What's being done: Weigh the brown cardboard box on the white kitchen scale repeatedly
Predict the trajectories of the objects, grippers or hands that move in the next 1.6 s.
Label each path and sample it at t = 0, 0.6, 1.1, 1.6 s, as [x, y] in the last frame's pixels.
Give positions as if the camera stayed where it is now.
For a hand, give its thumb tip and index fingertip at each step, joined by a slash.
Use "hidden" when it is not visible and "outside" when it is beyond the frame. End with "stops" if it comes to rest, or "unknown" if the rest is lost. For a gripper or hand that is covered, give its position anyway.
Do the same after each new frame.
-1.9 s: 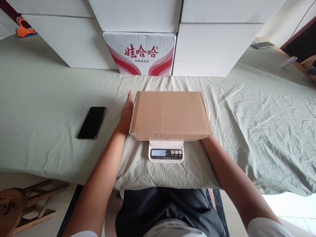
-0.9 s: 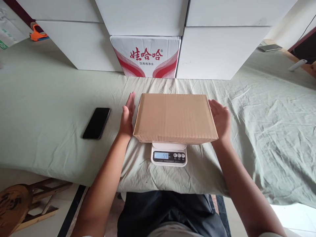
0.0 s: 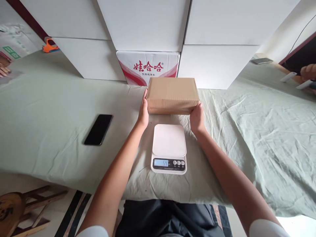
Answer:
left hand: [143, 96]/[148, 86] [145, 102]/[154, 94] [120, 99]/[126, 88] [122, 100]/[127, 92]
right hand: [203, 100]/[190, 96] [199, 104]/[188, 98] [215, 105]/[216, 93] [207, 115]/[204, 104]

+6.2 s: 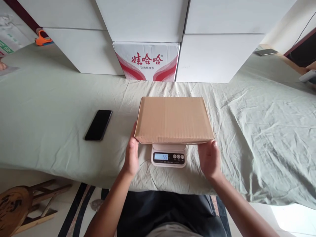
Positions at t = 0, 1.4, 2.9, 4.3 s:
brown cardboard box: [174, 120] [172, 96] [174, 92] [174, 119]
left hand: [128, 142]/[140, 125] [141, 99]/[151, 93] [137, 101]/[150, 92] [129, 142]/[143, 122]
right hand: [215, 138]/[200, 123] [204, 103]/[193, 94] [209, 103]/[196, 89] [220, 142]/[207, 120]

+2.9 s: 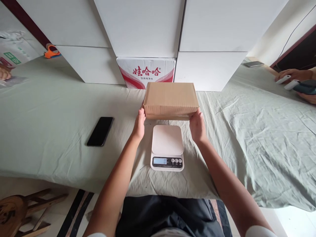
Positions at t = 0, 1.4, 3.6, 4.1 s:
brown cardboard box: [171, 101] [171, 124] stops
left hand: [137, 109]/[149, 101] [130, 146]/[143, 128] [124, 111]/[134, 104] [130, 146]/[138, 126]
right hand: [202, 111]/[190, 98] [211, 145]/[200, 125] unknown

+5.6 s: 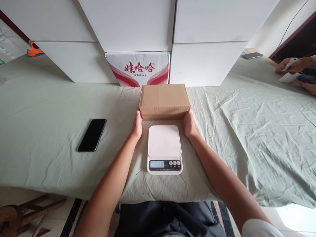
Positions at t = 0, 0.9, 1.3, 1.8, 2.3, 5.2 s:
brown cardboard box: [164, 101] [164, 102] [164, 102] [163, 101] [169, 120] [170, 126]
left hand: [136, 111]/[144, 103] [134, 109]/[140, 100] [136, 109]/[145, 102] [134, 111]/[142, 104] [123, 147]/[137, 128] unknown
right hand: [191, 109]/[185, 98] [193, 109]/[190, 99] [189, 109]/[184, 97] [190, 110]/[183, 98] [210, 143]/[196, 124] unknown

